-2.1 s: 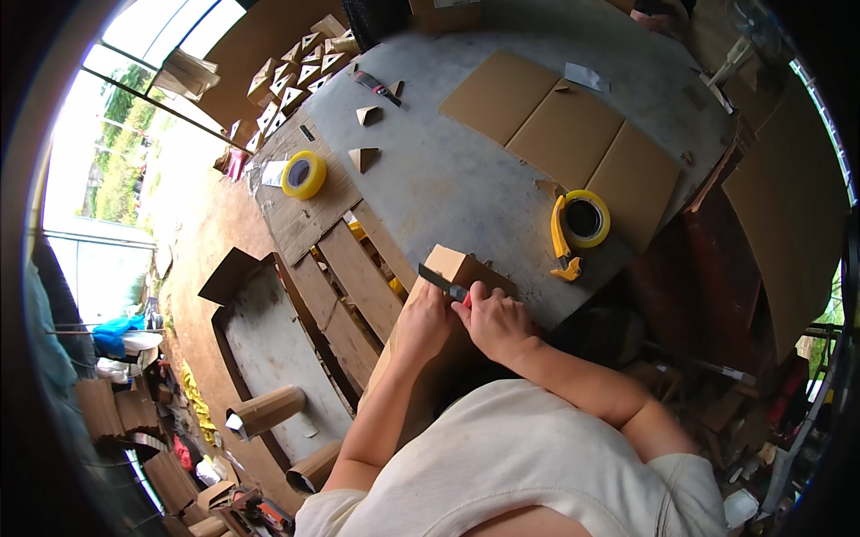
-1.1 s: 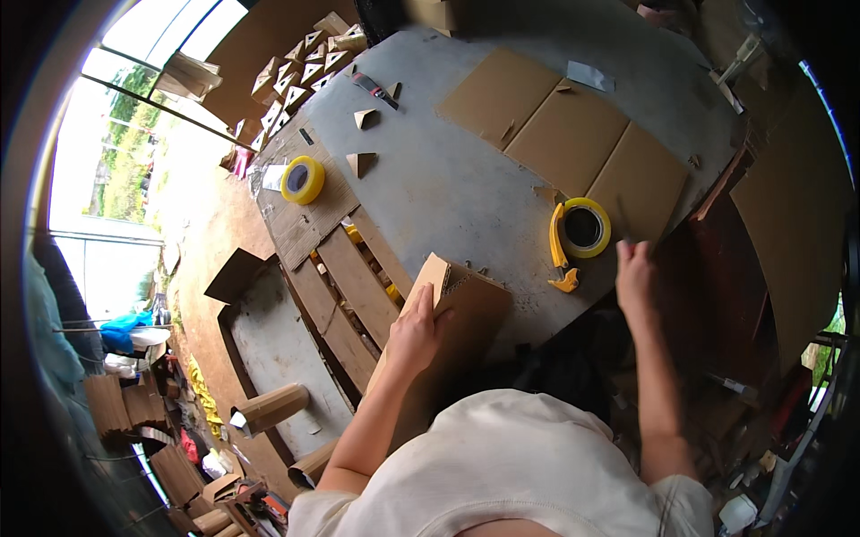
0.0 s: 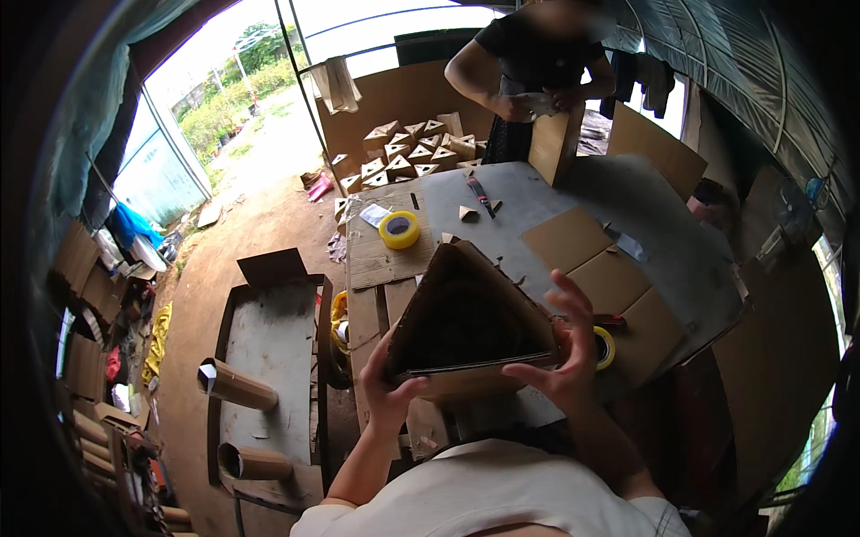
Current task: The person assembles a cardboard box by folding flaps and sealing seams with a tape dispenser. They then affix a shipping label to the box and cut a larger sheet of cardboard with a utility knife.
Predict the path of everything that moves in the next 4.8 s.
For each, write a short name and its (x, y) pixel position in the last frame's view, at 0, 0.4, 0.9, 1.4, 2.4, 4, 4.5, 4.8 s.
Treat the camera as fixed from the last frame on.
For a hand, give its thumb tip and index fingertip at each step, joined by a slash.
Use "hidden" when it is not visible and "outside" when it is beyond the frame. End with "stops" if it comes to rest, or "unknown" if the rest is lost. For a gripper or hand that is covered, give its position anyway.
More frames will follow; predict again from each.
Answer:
triangular cardboard box: (470, 329) (495, 325) (486, 328) (468, 343) (473, 351) stops
yellow tape dispenser: (601, 349) (601, 349) (601, 349) (601, 349) (589, 357) (538, 310) (536, 377) (538, 380)
left hand: (431, 374)/(401, 323) (446, 348)/(428, 309) (448, 314)/(462, 323) (467, 334)/(444, 341) (500, 275)/(498, 266) (522, 242)/(529, 250) (493, 249)/(484, 227) (480, 288)/(476, 273)
right hand: (510, 364)/(537, 314) (549, 316)/(556, 300) (547, 315)/(553, 293) (538, 313)/(534, 316) (585, 340)/(577, 331) (568, 355)/(583, 300) (566, 418)/(574, 365) (563, 410)/(565, 358)

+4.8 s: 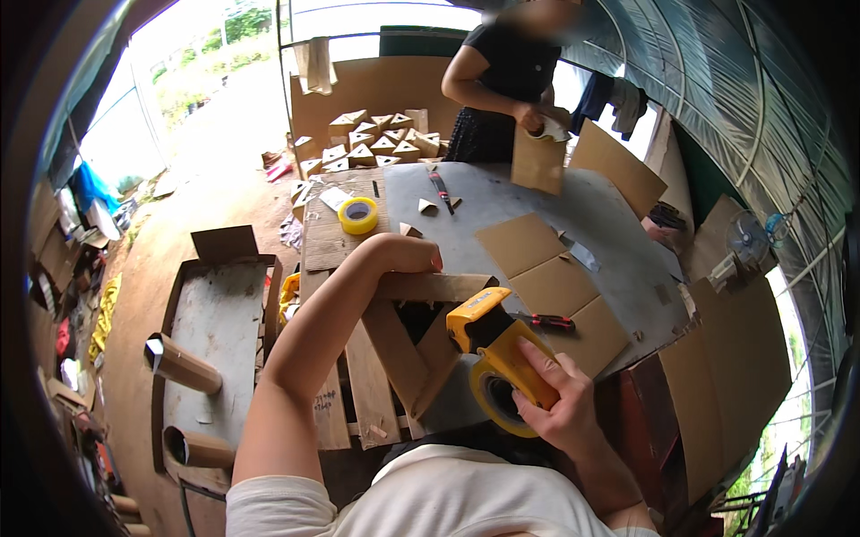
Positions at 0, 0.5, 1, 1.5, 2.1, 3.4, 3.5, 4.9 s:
triangular cardboard box: (419, 333) (413, 341) (430, 344) (428, 334) (398, 350) (392, 367) (392, 367) (430, 325)
yellow tape dispenser: (503, 360) (522, 365) (498, 394) (484, 396) (566, 379) (461, 409) (474, 400) (574, 405)
left hand: (435, 277)/(430, 263) (455, 271)/(413, 283) (479, 300)/(449, 273) (462, 260)/(426, 253) (382, 271)/(348, 250) (435, 268)/(412, 279) (446, 256)/(416, 267) (432, 231)/(417, 239)
right hand: (520, 396)/(525, 344) (515, 401)/(521, 355) (497, 418)/(485, 384) (492, 405)/(479, 399) (547, 414)/(580, 353) (468, 444)/(487, 404) (474, 437)/(495, 397) (567, 421)/(586, 383)

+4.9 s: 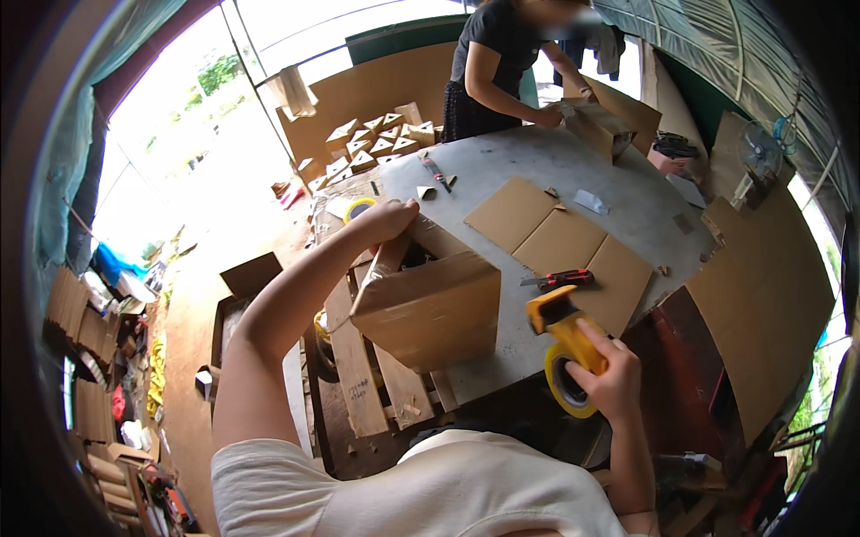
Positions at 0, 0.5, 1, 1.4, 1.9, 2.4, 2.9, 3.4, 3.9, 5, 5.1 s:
triangular cardboard box: (430, 295) (415, 286) (415, 286) (415, 286) (421, 303) (452, 305) (446, 309) (437, 314) (426, 280) (337, 389) (335, 398)
yellow tape dispenser: (568, 346) (526, 319) (495, 362) (501, 341) (496, 312) (490, 385) (469, 349) (547, 322) (536, 325) (524, 323) (524, 323)
left hand: (412, 208)/(404, 220) (452, 182)/(472, 234) (456, 181)/(453, 187) (473, 244)/(471, 251) (448, 302)/(486, 225) (422, 295)/(472, 242) (456, 301)/(471, 243) (487, 268)/(472, 236) (382, 260)/(387, 233) (272, 425)/(257, 423) (270, 434)/(257, 431)
right hand: (574, 367)/(584, 322) (511, 367)/(550, 309) (463, 404)/(487, 356) (467, 376)/(491, 324) (477, 353)/(502, 304) (493, 429)/(510, 385) (475, 383)/(482, 352) (541, 343)/(551, 318) (507, 310)/(510, 300) (597, 223)/(601, 196) (593, 231)/(592, 206)

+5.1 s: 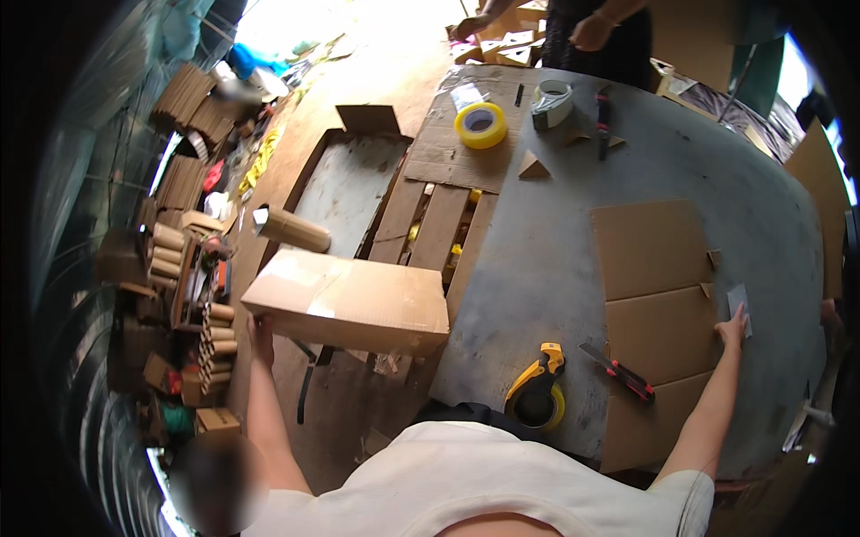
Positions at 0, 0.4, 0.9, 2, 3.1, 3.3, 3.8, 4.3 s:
triangular cardboard box: (349, 302) (361, 292) (356, 291) (405, 295) (430, 295) stops
white shipping label: (738, 309) (739, 297) (744, 297) (444, 330) (366, 360) (362, 374) (375, 392) (376, 397)
left hand: (268, 314)/(263, 303) (273, 291)/(266, 278) (251, 259)/(263, 256) (308, 276)/(335, 271) (389, 332)/(390, 308) (403, 392)/(397, 373) (397, 398)/(395, 390) (390, 386)/(389, 383)
right hand: (720, 327)/(743, 301) (735, 307)/(742, 307) (741, 297)/(744, 302) (507, 310)/(496, 295) (425, 390)/(425, 385) (421, 393)/(420, 387) (408, 396)/(404, 392) (404, 389)/(405, 385)

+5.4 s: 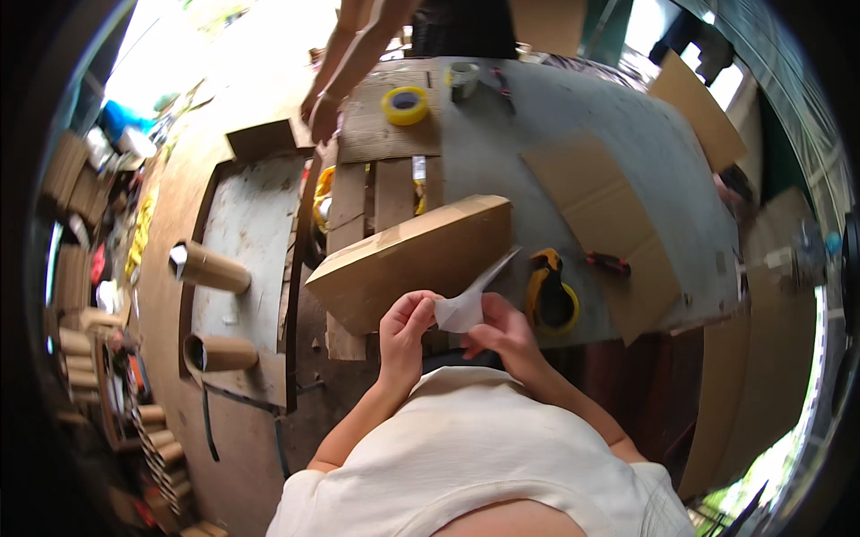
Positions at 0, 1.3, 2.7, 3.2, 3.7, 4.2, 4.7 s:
triangular cardboard box: (410, 259) (410, 259) (426, 261) (428, 267) (426, 268) (429, 267) (441, 264)
white shipping label: (468, 303) (563, 414) (439, 271) (440, 263) stops
left hand: (422, 299)/(435, 298) (564, 400)/(555, 333) (429, 260)/(414, 228) (442, 241)/(426, 231) (441, 234)/(439, 217) (451, 248)/(445, 215) (452, 238)/(456, 220)
right hand: (472, 327)/(469, 316) (574, 387)/(571, 377) (461, 279)/(474, 281) (471, 254)/(491, 257) (478, 246)/(510, 251) (475, 242)/(501, 243) (449, 263)/(475, 247)

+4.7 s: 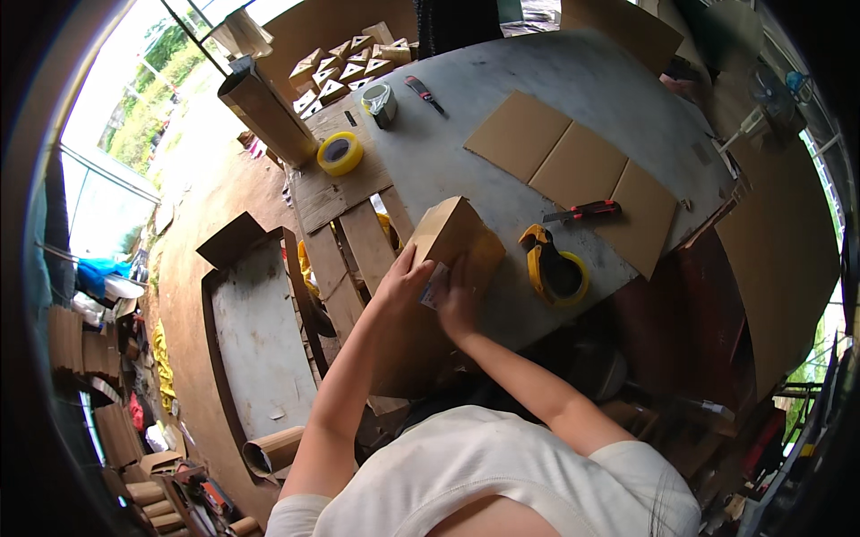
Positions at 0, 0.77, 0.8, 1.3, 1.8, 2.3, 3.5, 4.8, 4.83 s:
triangular cardboard box: (433, 289) (414, 311) (416, 308) (401, 314) (414, 302) (392, 301) (403, 319) (383, 340) (383, 340)
yellow tape dispenser: (554, 267) (554, 267) (554, 267) (554, 267) (554, 267) (554, 267) (553, 274) (438, 422) (438, 424)
white shipping label: (434, 286) (447, 291) (448, 288) (432, 299) (452, 283) (437, 293) hidden hidden hidden
left hand: (429, 262)/(427, 242) (345, 394)/(355, 374) (353, 389)/(364, 365) (371, 354)/(323, 349) (409, 362)/(366, 347) (301, 382)/(303, 351) (360, 388)/(342, 385) (313, 360)/(319, 360) (316, 358)/(317, 356)
right hand: (436, 286)/(455, 259) (465, 231)/(483, 199) (470, 212)/(491, 185) (435, 220)/(433, 194) (394, 195)/(392, 191) (484, 197)/(476, 211) (561, 285)/(570, 267) (477, 451)/(451, 432) (474, 451)/(448, 433)

